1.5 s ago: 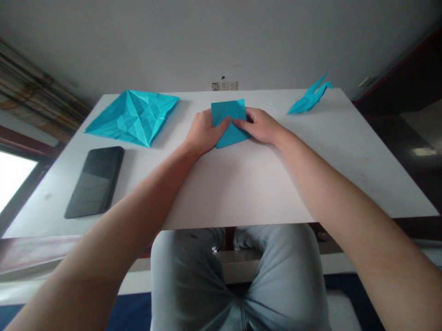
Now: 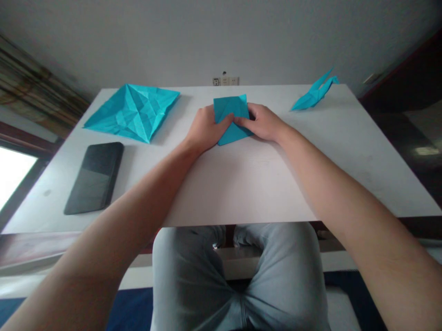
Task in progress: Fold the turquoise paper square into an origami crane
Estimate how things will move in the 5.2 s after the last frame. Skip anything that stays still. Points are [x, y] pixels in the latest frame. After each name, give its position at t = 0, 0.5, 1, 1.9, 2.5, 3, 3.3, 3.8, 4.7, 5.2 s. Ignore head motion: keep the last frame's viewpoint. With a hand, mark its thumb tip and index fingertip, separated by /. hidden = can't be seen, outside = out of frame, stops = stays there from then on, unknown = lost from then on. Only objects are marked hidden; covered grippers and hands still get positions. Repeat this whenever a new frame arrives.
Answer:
right hand: [228, 121]/[232, 120] [227, 120]/[232, 120] [229, 115]/[230, 117] [230, 110]/[230, 113] [230, 112]/[231, 113] [230, 113]/[232, 114] [230, 114]/[232, 115] [229, 114]/[233, 116] stops

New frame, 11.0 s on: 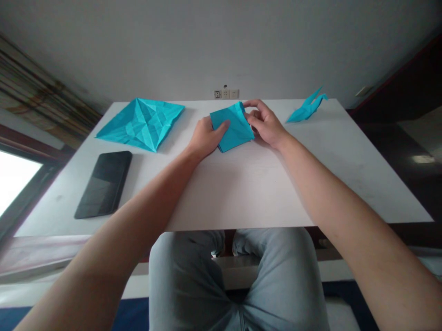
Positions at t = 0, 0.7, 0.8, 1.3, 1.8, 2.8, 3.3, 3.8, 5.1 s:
left hand: [229, 120]/[226, 128] [232, 121]/[225, 131] [232, 121]/[225, 131] [233, 123]/[226, 133] stops
right hand: [238, 115]/[240, 108] [239, 112]/[241, 119] [239, 110]/[243, 120] [235, 116]/[244, 126] [238, 118]/[248, 132] [235, 121]/[240, 131] [232, 123]/[237, 130] [233, 125]/[238, 130] [234, 117]/[241, 129]

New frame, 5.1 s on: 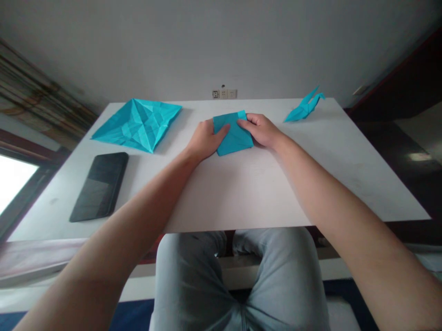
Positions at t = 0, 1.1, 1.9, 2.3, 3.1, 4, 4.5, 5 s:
right hand: [230, 117]/[238, 129] [237, 104]/[251, 121] [234, 115]/[241, 128] [236, 117]/[243, 126] [235, 118]/[242, 126] [233, 118]/[240, 127] stops

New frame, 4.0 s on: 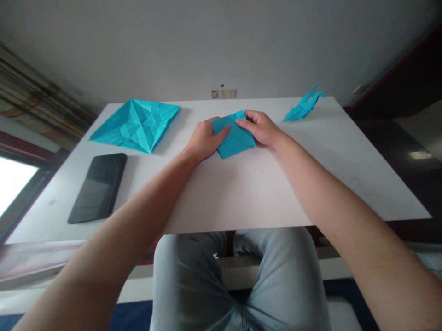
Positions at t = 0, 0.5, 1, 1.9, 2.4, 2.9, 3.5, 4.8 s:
right hand: [231, 117]/[239, 126] [231, 118]/[239, 126] [229, 119]/[238, 126] [228, 122]/[237, 126] [228, 125]/[238, 127] stops

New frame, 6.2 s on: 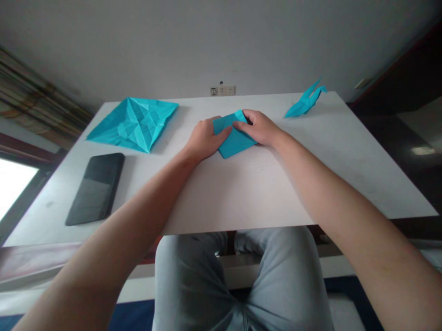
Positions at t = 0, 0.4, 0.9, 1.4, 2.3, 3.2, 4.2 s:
right hand: [230, 124]/[239, 127] [229, 125]/[239, 127] [230, 124]/[239, 126] [227, 118]/[240, 119] [232, 109]/[243, 118] [228, 118]/[238, 120] [229, 119]/[237, 122]

